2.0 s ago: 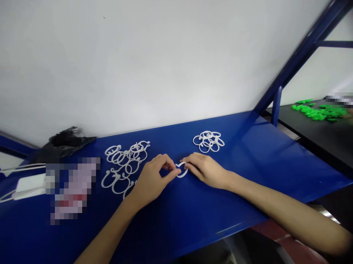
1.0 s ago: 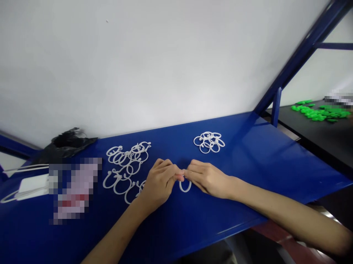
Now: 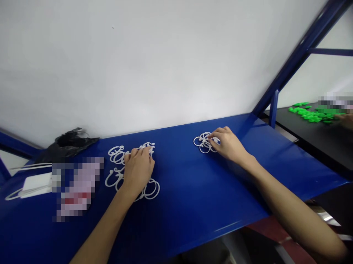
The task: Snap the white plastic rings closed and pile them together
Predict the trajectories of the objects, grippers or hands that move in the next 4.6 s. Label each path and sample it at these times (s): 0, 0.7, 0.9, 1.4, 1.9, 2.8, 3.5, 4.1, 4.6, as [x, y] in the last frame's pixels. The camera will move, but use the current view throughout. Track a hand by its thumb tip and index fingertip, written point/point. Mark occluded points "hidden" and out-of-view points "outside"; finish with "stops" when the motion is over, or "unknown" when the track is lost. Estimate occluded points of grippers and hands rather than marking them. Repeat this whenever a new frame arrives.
white plastic ring: hidden [176, 160] [178, 161] [181, 161] [183, 164] [189, 172] [185, 163] [187, 172] [187, 177]
left hand: [150, 156]/[151, 149] [175, 171]/[182, 159] [175, 172]/[183, 162] [170, 169]/[180, 161] [166, 165]/[175, 155] [174, 168]/[181, 163] [176, 164]/[177, 165] [180, 166]/[180, 167] [179, 166]/[180, 169]
right hand: [209, 140]/[208, 138] [185, 172]/[179, 165] [186, 171]/[182, 168] [188, 169]/[179, 163] [187, 169]/[187, 170] [188, 166]/[186, 167] [184, 178]/[180, 161] [188, 168]/[185, 168] [186, 171]/[183, 172]

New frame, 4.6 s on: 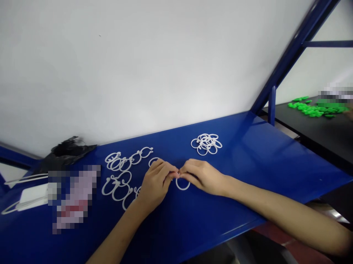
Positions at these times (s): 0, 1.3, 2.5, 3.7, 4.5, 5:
white plastic ring: hidden [170, 175] [184, 182] [205, 142] hidden hidden
white plastic ring: [156, 164] [156, 164] [156, 164] [168, 163] [183, 177] [183, 178]
left hand: [175, 171]/[176, 174] [172, 172]/[175, 170] [174, 174]/[175, 164] [165, 168]/[172, 165] [173, 172]/[180, 170] [173, 170]/[173, 163]
right hand: [182, 176]/[179, 177] [184, 170]/[177, 163] [183, 179]/[181, 180] [199, 139]/[198, 138] [184, 171]/[184, 173] [183, 174]/[180, 176]

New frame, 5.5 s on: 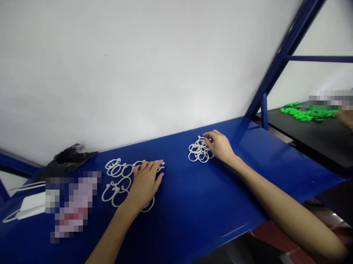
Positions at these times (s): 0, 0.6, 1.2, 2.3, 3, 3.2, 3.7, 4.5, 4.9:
white plastic ring: [157, 166] [164, 173] [178, 179] [179, 185] [182, 186] [183, 188] [180, 189] [211, 143] hidden
white plastic ring: [138, 166] [138, 166] [138, 166] [138, 166] [138, 166] [138, 166] [138, 166] [140, 164] [156, 169]
left hand: [160, 171]/[163, 161] [169, 172]/[170, 169] [173, 177]/[174, 179] [177, 180]/[172, 183] [182, 186]/[178, 184] [179, 182]/[177, 186] [174, 179]/[174, 187] [144, 165]/[144, 157] [160, 168]/[161, 165]
right hand: [206, 138]/[203, 137] [201, 141]/[199, 140] [181, 177]/[176, 171] [181, 181]/[177, 181] [181, 179]/[179, 182] [181, 182]/[180, 186] [181, 186]/[178, 188] [212, 140]/[212, 140] [199, 144]/[197, 142]

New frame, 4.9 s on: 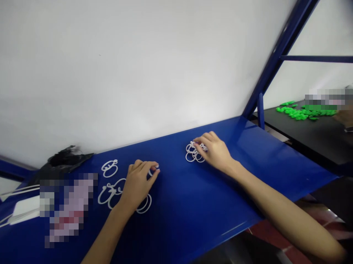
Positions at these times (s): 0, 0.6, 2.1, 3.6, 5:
white plastic ring: [153, 170] [177, 175] [208, 146] hidden hidden
white plastic ring: hidden hidden [151, 173] [176, 179] [177, 190]
left hand: [158, 169]/[158, 166] [171, 176]/[166, 178] [152, 175]/[158, 168] [173, 181]/[170, 184] [172, 178]/[172, 185]
right hand: [196, 144]/[194, 142] [179, 178]/[174, 175] [205, 143]/[203, 142] [178, 181]/[176, 182] [178, 187]/[176, 189]

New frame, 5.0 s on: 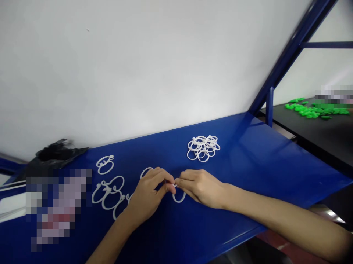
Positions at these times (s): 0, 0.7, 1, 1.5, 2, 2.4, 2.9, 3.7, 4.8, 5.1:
white plastic ring: [179, 194] [211, 142] hidden hidden hidden hidden hidden hidden hidden hidden
white plastic ring: [148, 175] [153, 178] [160, 177] [165, 177] [171, 181] [177, 183] [180, 189] [208, 143] hidden hidden
white plastic ring: hidden hidden hidden hidden hidden hidden hidden [150, 191] [176, 174] [175, 173]
white plastic ring: hidden hidden hidden hidden hidden hidden hidden [148, 192] [172, 177] [172, 176]
left hand: [172, 178]/[173, 185] [160, 185]/[162, 167] [161, 183]/[171, 173] [165, 187]/[178, 182] [172, 178]/[169, 179] [175, 180]/[173, 177] [176, 181]/[174, 186] [155, 180]/[155, 185] [180, 198]/[173, 162] [171, 182]/[172, 163]
right hand: [178, 188]/[176, 189] [207, 136]/[209, 137] [198, 142]/[198, 141] [178, 186]/[175, 182] [176, 191]/[175, 176] [181, 179]/[172, 175] [181, 183]/[174, 183] [206, 145]/[206, 147] [180, 183]/[172, 178] [182, 177]/[176, 176]

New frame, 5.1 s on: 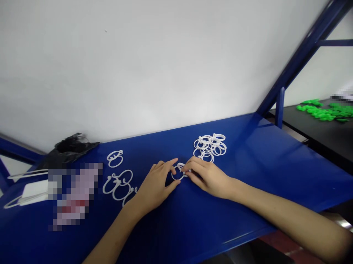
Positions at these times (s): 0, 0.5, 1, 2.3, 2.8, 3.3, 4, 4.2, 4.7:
white plastic ring: [182, 170] [182, 169] [184, 177] [211, 144] hidden hidden hidden hidden hidden
white plastic ring: [178, 173] [167, 178] hidden [166, 177] [171, 175] [186, 186] [188, 190] [188, 190] [210, 144]
left hand: [177, 179]/[178, 161] [182, 179]/[177, 165] [178, 173]/[179, 173] [169, 176]/[175, 168] [177, 172]/[175, 173] [183, 178]/[182, 174] [181, 178]/[179, 187] [182, 177]/[180, 186] [162, 169]/[152, 167]
right hand: [188, 174]/[182, 173] [189, 173]/[185, 170] [187, 174]/[182, 171] [213, 142]/[208, 141] [187, 176]/[185, 168] [186, 178]/[185, 180] [186, 183]/[187, 186] [186, 184]/[185, 187] [206, 141]/[204, 139]

